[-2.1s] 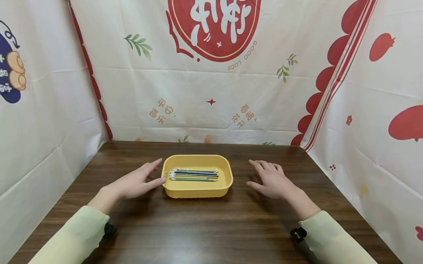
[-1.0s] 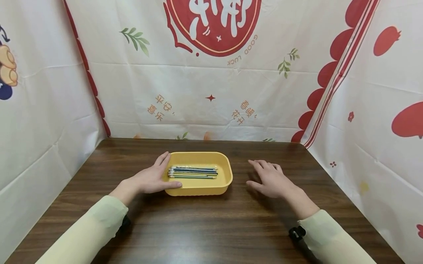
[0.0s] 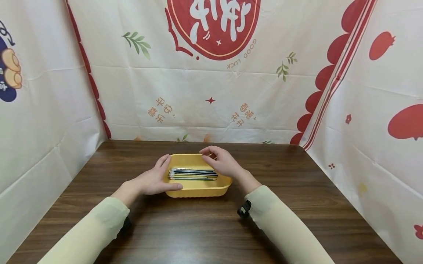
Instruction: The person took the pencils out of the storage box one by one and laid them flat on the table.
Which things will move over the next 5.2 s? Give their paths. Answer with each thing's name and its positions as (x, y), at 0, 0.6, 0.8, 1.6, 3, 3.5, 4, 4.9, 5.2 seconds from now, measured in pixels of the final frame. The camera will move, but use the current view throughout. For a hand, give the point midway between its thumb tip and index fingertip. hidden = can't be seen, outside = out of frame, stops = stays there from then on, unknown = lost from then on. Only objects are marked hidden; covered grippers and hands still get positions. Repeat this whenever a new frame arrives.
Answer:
yellow pencil: (192, 176) (192, 176) (192, 176) (192, 176) (191, 177) (191, 175) (193, 172) (195, 165) (203, 159)
right hand: (208, 156) (198, 165) (198, 171) (199, 178) (199, 175) (199, 175) (199, 172) (199, 165) (209, 160)

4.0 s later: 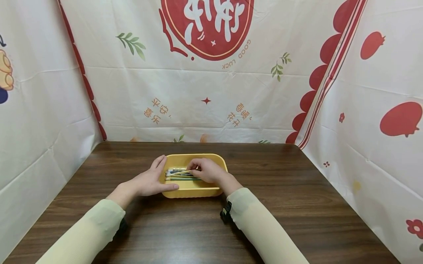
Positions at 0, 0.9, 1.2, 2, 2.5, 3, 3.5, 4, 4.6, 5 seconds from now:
yellow pencil: (189, 172) (191, 164) (199, 159) (237, 154) (245, 156) (246, 159) stops
right hand: (195, 172) (195, 165) (205, 160) (243, 154) (250, 156) (251, 159) (252, 160) (252, 160) (251, 160) (248, 153)

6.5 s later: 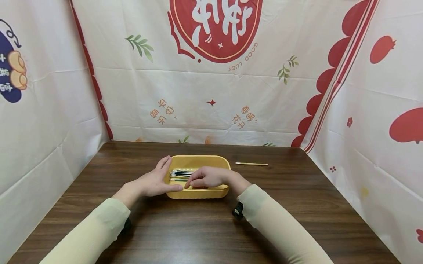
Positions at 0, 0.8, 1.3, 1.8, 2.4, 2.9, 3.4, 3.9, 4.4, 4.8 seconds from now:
green pencil: (184, 181) (192, 187) (191, 184) (193, 181) (194, 177) (195, 171) (202, 165) (220, 163) (246, 158) (256, 162)
right hand: (195, 186) (199, 188) (200, 184) (201, 181) (196, 179) (196, 172) (204, 166) (222, 163) (249, 159) (259, 162)

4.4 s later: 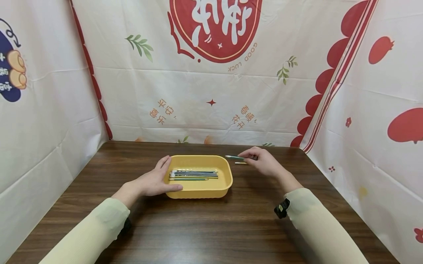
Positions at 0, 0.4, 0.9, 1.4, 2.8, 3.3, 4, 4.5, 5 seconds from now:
green pencil: (246, 158) (256, 162) (257, 169) stops
right hand: (248, 159) (258, 162) (258, 168) (257, 168) (257, 166) (257, 166) (249, 160) (234, 158) (217, 160)

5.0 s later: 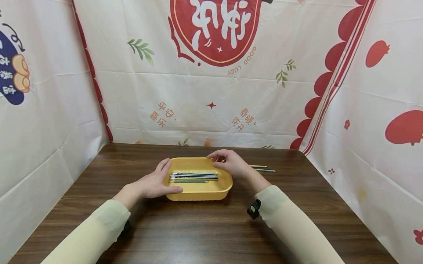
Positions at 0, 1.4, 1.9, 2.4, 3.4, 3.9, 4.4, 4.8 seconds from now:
green pencil: (189, 182) (189, 182) (189, 182) (190, 182) (192, 174) (195, 168) (203, 161) (217, 161)
right hand: (217, 162) (197, 165) (197, 175) (198, 182) (195, 175) (197, 169) (207, 162) (221, 162)

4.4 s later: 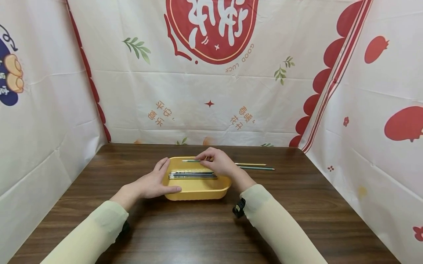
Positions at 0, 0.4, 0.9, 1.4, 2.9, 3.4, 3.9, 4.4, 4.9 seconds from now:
green pencil: (201, 161) (215, 160) (244, 163) (256, 171) (253, 172) stops
right hand: (205, 161) (219, 161) (248, 163) (260, 172) (256, 171) (253, 166) (229, 160) (204, 162) (195, 165)

